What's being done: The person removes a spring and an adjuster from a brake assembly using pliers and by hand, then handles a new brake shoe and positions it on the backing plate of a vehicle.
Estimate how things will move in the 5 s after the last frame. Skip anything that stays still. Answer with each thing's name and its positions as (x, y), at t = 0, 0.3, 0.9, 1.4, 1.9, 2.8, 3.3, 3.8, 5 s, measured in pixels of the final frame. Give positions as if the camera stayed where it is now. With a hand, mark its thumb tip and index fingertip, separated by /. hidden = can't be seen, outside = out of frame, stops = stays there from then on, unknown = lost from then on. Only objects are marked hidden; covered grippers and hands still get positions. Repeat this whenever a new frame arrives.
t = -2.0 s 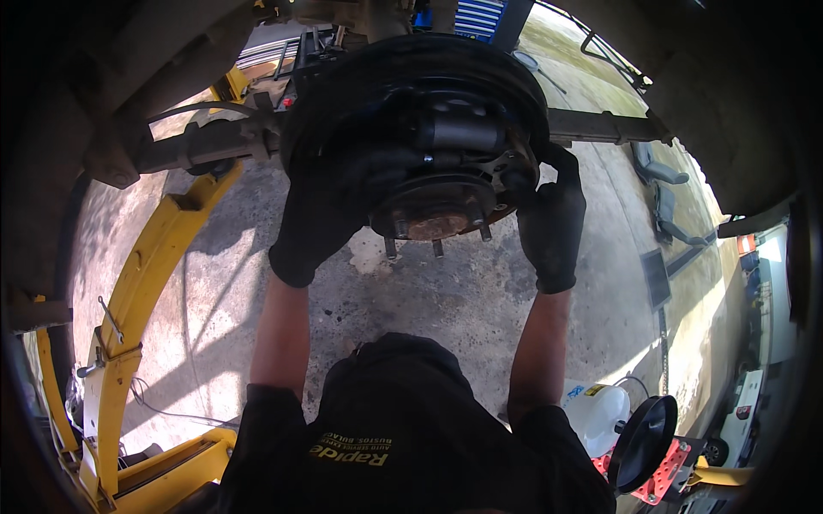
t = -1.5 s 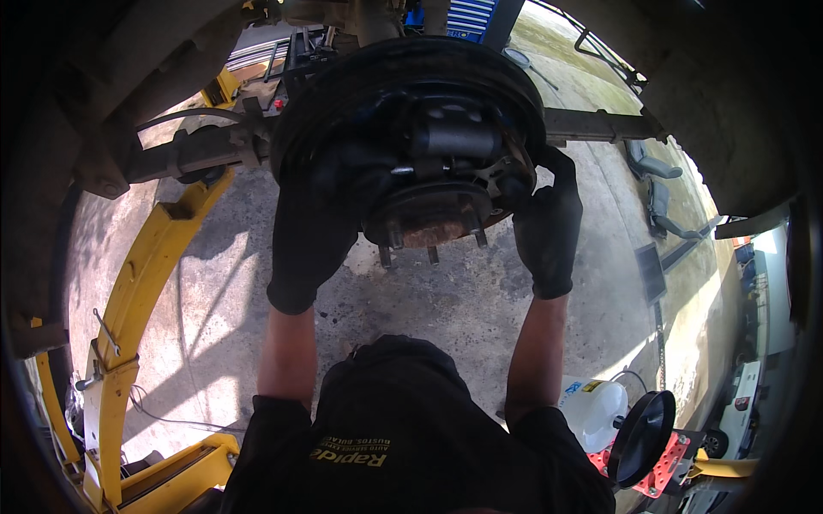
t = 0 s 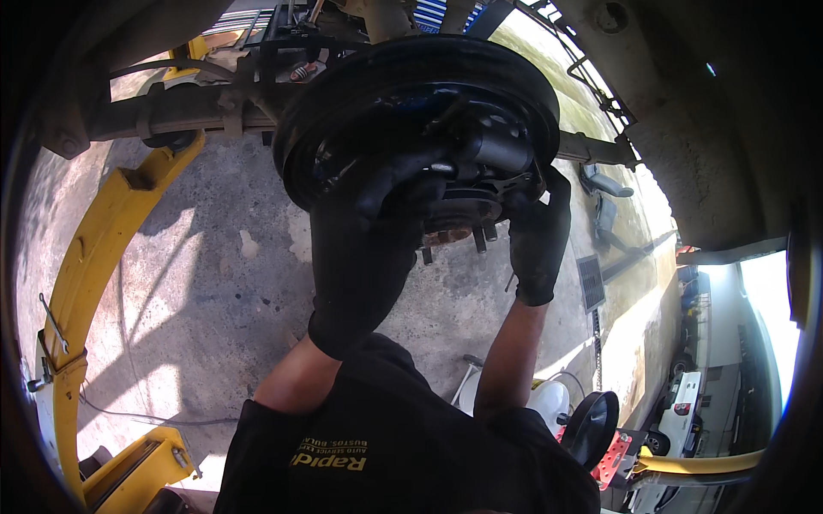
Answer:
metal brake adjuster strut: (445, 168) (444, 169) (448, 178) (451, 173) (447, 170) (439, 171) (436, 168) (440, 169) (426, 158)
coiled brake return spring: (468, 171) (466, 174) (469, 177) (470, 174) (468, 173) (462, 172) (460, 169) (465, 171) (453, 161)
black-handled screwdriver: (511, 281) (512, 285) (514, 287) hidden hidden hidden hidden (632, 249) (607, 288)
left hand: (433, 186)/(436, 158) (423, 189)/(427, 155) (421, 185)/(424, 161) (428, 176)/(426, 147) (424, 170)/(425, 140) (411, 160)/(406, 144) (411, 159)/(410, 140) (421, 171)/(411, 137) (388, 169)/(406, 133)
right hand: (507, 199)/(537, 166) (506, 197)/(537, 172) (506, 193)/(538, 171) (505, 189)/(536, 172) (502, 188)/(532, 171) (503, 186)/(529, 169) (511, 190)/(546, 169) (737, 273)/(750, 232) (498, 229)/(483, 183)

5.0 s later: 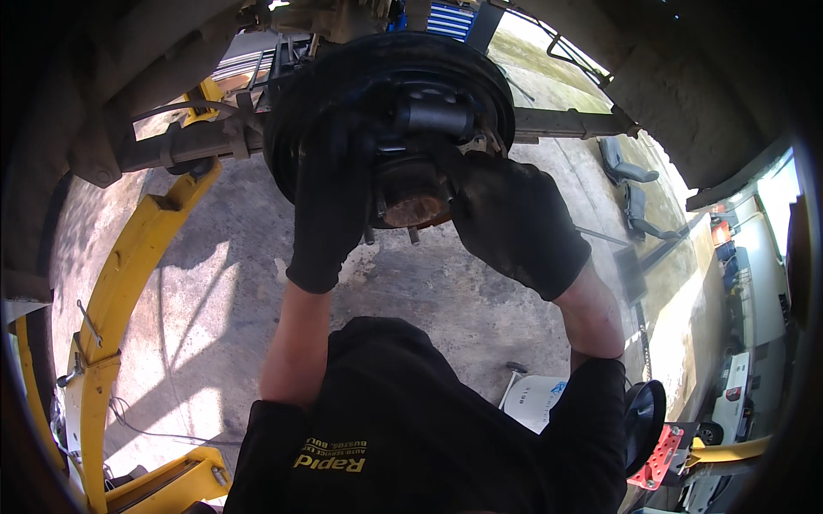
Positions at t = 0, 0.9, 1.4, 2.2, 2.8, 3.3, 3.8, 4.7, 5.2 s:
metal brake adjuster strut: (392, 146) (422, 154) (437, 158) (388, 162) (388, 152) (320, 176) (432, 261) (477, 256) (472, 267)
coiled brake return spring: (417, 144) (412, 150) (413, 157) (411, 159) (411, 153) (341, 172) (453, 254) (495, 254) (492, 264)
black-handled screwdriver: (594, 234) (444, 205) hidden hidden hidden hidden hidden hidden hidden
left hand: (362, 163)/(368, 128) (355, 177)/(361, 158) (350, 176)/(352, 145) (354, 188)/(359, 152) (357, 160)/(355, 143) (294, 182)/(292, 164) (401, 269)/(387, 254) (472, 274)/(463, 239) (472, 283)/(467, 250)
right hand: (466, 195)/(439, 154) (448, 210)/(450, 151) (476, 202)/(495, 162) (476, 165)/(509, 136) (482, 163)/(511, 132) (482, 164)/(510, 133) (483, 258)/(479, 216) (505, 268)/(504, 235) (502, 275)/(502, 253)

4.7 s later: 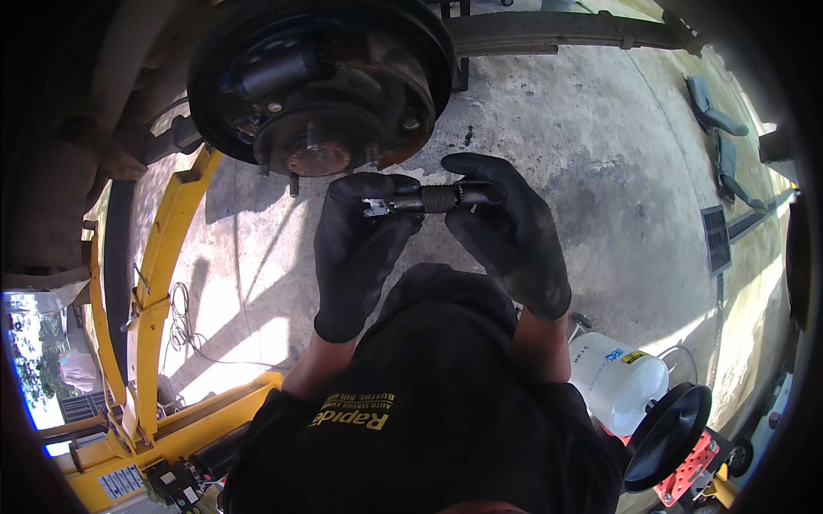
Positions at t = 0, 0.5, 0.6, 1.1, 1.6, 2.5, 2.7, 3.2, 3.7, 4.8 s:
metal brake adjuster strut: (409, 202) (419, 213) (415, 219) (452, 207) (492, 188) (478, 175) (480, 174) (492, 165) (483, 156) (455, 142)
coiled brake return spring: (438, 198) (449, 209) (445, 214) (405, 211) (239, 152) hidden hidden (318, 100) (316, 102) (308, 100)
black-handled screwdriver: hidden hidden hidden (486, 266) (492, 258) (487, 242) (489, 238) (498, 231) (491, 223) (459, 175)
left hand: (404, 223)/(383, 182) (423, 232)/(415, 192) (419, 235)/(411, 199) (381, 228)/(370, 192) (210, 177)/(207, 154) (272, 110)/(278, 95) (286, 114)/(284, 93) (296, 119)/(285, 80) (289, 126)/(278, 92) (278, 111)/(274, 94)
right hand: (455, 217)/(457, 173) (461, 225)/(465, 195) (462, 227)/(466, 198) (476, 215)/(478, 190) (515, 189)/(506, 173) (507, 171)/(502, 163) (510, 171)/(504, 162) (518, 163)/(513, 155) (511, 153)/(506, 150) (488, 108)/(480, 103)

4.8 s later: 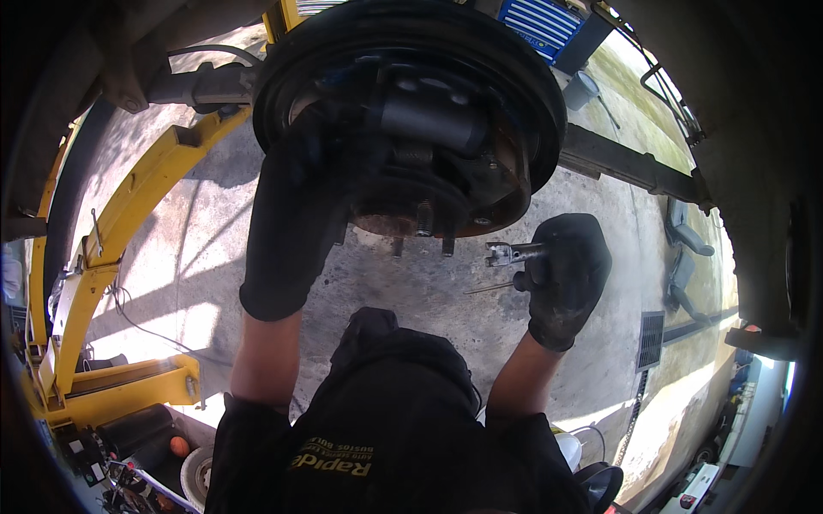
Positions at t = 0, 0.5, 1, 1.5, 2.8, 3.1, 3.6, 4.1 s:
black-handled screwdriver: (507, 284) (493, 230) stops
left hand: (377, 150)/(371, 121) (374, 158)/(362, 104) (357, 179)/(380, 115) (373, 163)/(372, 99) (380, 148)/(411, 106) (386, 134)/(414, 92) (394, 144)/(414, 100) (348, 148)/(365, 107)
right hand: (556, 238)/(551, 230) (504, 200)/(534, 205) (508, 190)/(540, 207) stops

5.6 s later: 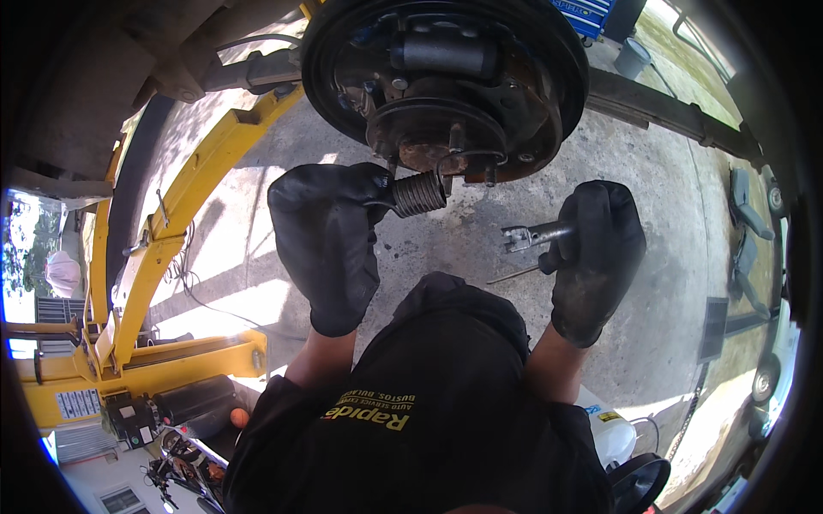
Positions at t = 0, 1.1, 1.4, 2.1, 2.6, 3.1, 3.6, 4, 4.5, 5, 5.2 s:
metal brake adjuster strut: (535, 235) (536, 238) (524, 244) (517, 244) (468, 240) (504, 236) (481, 227) (488, 255) (383, 254) (375, 273) (365, 273)
coiled brake return spring: (418, 194) (491, 233) (480, 243) (492, 242) (496, 245) (475, 231) (457, 230) (456, 256) (347, 259) (343, 264) (339, 266)
black-handled screwdriver: (531, 269) (535, 287) (533, 302) (529, 303) (524, 307) (533, 295) hidden hidden hidden (370, 343) (365, 341)
left hand: (354, 199)/(322, 175) (481, 245)/(492, 210) (475, 255)/(475, 216) (485, 264)/(482, 218) (485, 265)/(481, 208) (471, 250)/(452, 204) (417, 216)/(436, 201) (427, 230)/(443, 232) (326, 242)/(357, 228) (319, 257)/(333, 237) (320, 268)/(326, 239)
right hand: (590, 190)/(577, 195) (586, 218)/(579, 195) (576, 231)/(570, 193) (547, 236)/(547, 206) (527, 252)/(528, 228) (528, 252)/(533, 229) (512, 245)/(522, 236) (473, 283)/(492, 247) (378, 289)/(393, 252) (388, 289)/(402, 259) (386, 288)/(390, 267)

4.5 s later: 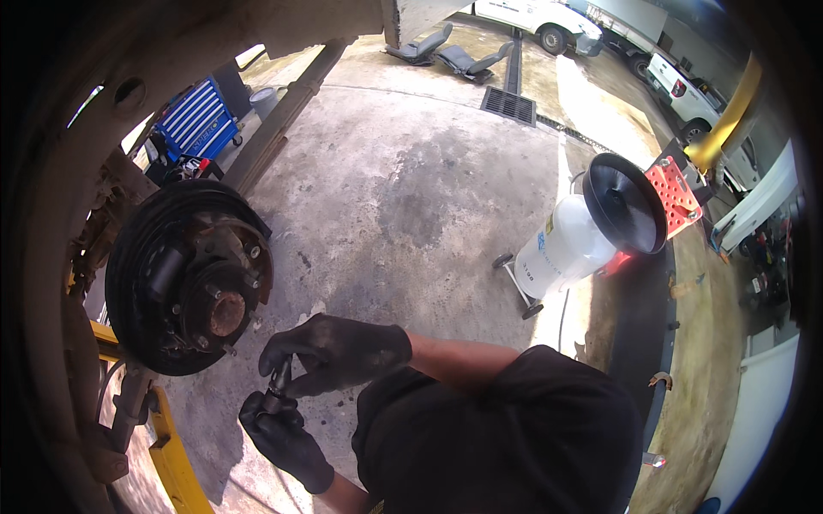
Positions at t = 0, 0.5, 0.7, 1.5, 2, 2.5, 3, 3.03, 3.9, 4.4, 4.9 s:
metal brake adjuster strut: (280, 377) (288, 387) (287, 395) (262, 368) (183, 304) (197, 277) (207, 260) (207, 260) (202, 270) stops
coiled brake return spring: (273, 402) (276, 408) (278, 413) (253, 389) (176, 326) (191, 291) (200, 278) (200, 279) (191, 290) (187, 293) (191, 286)
black-handled screwdriver: hidden (343, 417) (341, 421) (330, 389) hidden hidden hidden hidden hidden hidden hidden
left hand: (256, 411)/(264, 390) (264, 422)/(256, 405) (275, 428)/(257, 412) (244, 408)/(233, 392) (168, 346)/(165, 331) (180, 322)/(172, 306) (191, 305)/(171, 288) (191, 304)/(169, 288) (182, 316)/(165, 288) (179, 334)/(168, 301) (193, 319)/(185, 299)
right hand: (295, 388)/(274, 365) (302, 383)/(284, 362) (302, 385)/(289, 375) (283, 342)/(284, 350) (292, 256)/(291, 230) (243, 223)/(246, 184) (242, 225)/(244, 183) (242, 226)/(244, 184) (232, 231)/(234, 187) stops

